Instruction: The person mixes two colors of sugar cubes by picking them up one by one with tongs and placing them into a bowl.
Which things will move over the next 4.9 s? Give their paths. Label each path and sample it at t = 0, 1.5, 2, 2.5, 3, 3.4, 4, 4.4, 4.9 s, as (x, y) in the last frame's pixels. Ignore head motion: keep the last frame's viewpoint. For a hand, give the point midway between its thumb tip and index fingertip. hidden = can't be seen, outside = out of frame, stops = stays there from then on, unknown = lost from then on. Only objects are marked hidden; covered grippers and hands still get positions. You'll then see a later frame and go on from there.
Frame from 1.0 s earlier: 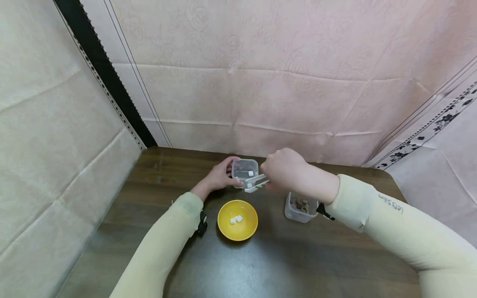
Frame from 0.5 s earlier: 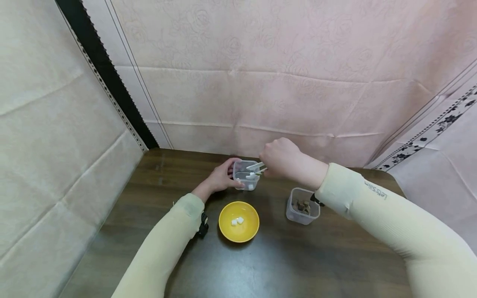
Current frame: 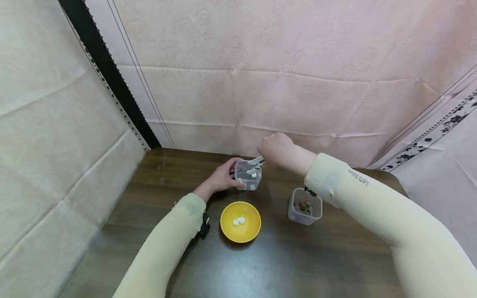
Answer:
white sugar cube: (254, 175) (254, 175) (254, 175) (254, 175) (252, 174) (250, 173) (247, 171) (247, 169) (241, 165)
right hand: (266, 161) (260, 163) (258, 164) (258, 163) (258, 167) (258, 168) (268, 162) stops

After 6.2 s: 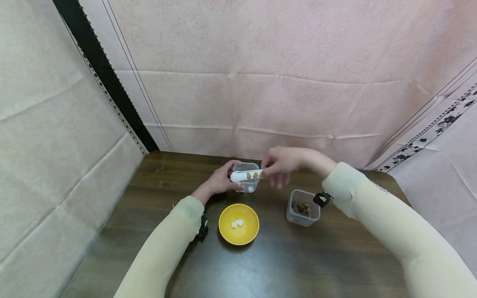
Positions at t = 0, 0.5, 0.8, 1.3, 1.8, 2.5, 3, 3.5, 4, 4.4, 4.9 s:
white patterned tongs: (250, 175) (250, 187) (251, 200) (256, 213) (255, 220) (252, 216) (257, 193) (259, 172) (256, 165) (249, 169) (243, 173)
white sugar cube: (234, 177) (233, 191) (236, 206) (241, 221) (242, 228) (239, 231) stops
right hand: (263, 179) (263, 192) (265, 204) (268, 215) (267, 220) (266, 214) (271, 193) (273, 172) (268, 163) (258, 166) (249, 168)

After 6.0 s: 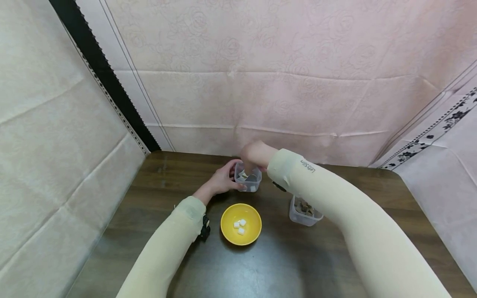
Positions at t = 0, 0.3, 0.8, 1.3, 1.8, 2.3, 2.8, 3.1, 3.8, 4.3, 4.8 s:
white patterned tongs: (244, 174) (245, 174) (245, 173) (249, 168) (253, 171) (258, 182) (259, 196) (259, 203) (256, 213) (254, 217) (253, 211)
white sugar cube: hidden hidden hidden (242, 174) (243, 177) (244, 188) (246, 202) (247, 210) (249, 221) (249, 223) (246, 228)
right hand: (250, 170) (250, 171) (251, 170) (258, 167) (266, 170) (271, 180) (272, 194) (272, 200) (264, 209) (257, 212) (262, 205)

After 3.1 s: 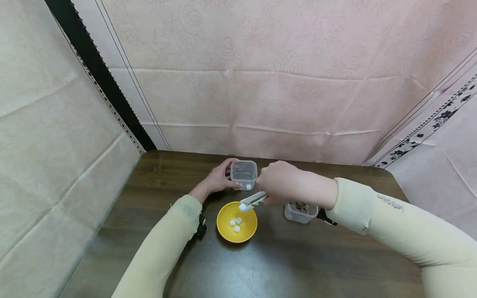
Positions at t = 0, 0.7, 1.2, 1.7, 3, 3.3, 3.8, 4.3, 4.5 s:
white patterned tongs: (254, 200) (252, 211) (249, 215) (248, 209) (254, 164) (252, 164) (250, 168) (246, 172) (245, 173)
white sugar cube: (243, 208) (244, 219) (244, 221) (242, 226) stops
right hand: (267, 198) (259, 207) (252, 210) (257, 203) (266, 159) (262, 157) (257, 159) (251, 163) (249, 164)

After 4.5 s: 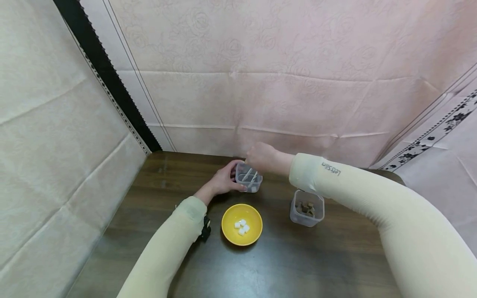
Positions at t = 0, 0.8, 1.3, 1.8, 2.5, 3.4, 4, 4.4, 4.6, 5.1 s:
right hand: (255, 166) (251, 169) (249, 170) (248, 168) (251, 166) (250, 168) (253, 169) (263, 167) (266, 166) (269, 169)

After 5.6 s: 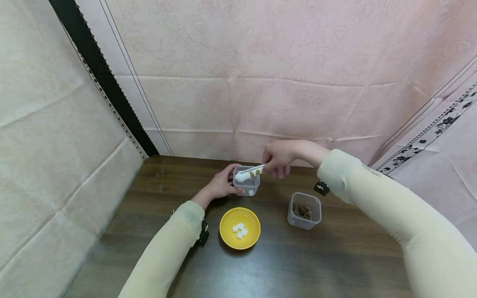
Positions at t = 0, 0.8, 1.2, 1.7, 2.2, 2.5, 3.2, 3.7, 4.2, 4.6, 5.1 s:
white patterned tongs: (253, 172) (257, 192) (259, 203) (258, 210) (253, 217) (252, 218) (250, 219) (259, 186) (258, 169) (255, 171) (254, 177)
white sugar cube: (238, 178) (242, 199) (246, 211) (248, 217) (247, 224) stops
right hand: (266, 174) (271, 193) (275, 201) (269, 204) (259, 210) (254, 210) (254, 211) (270, 181) (272, 165) (263, 167) (259, 171)

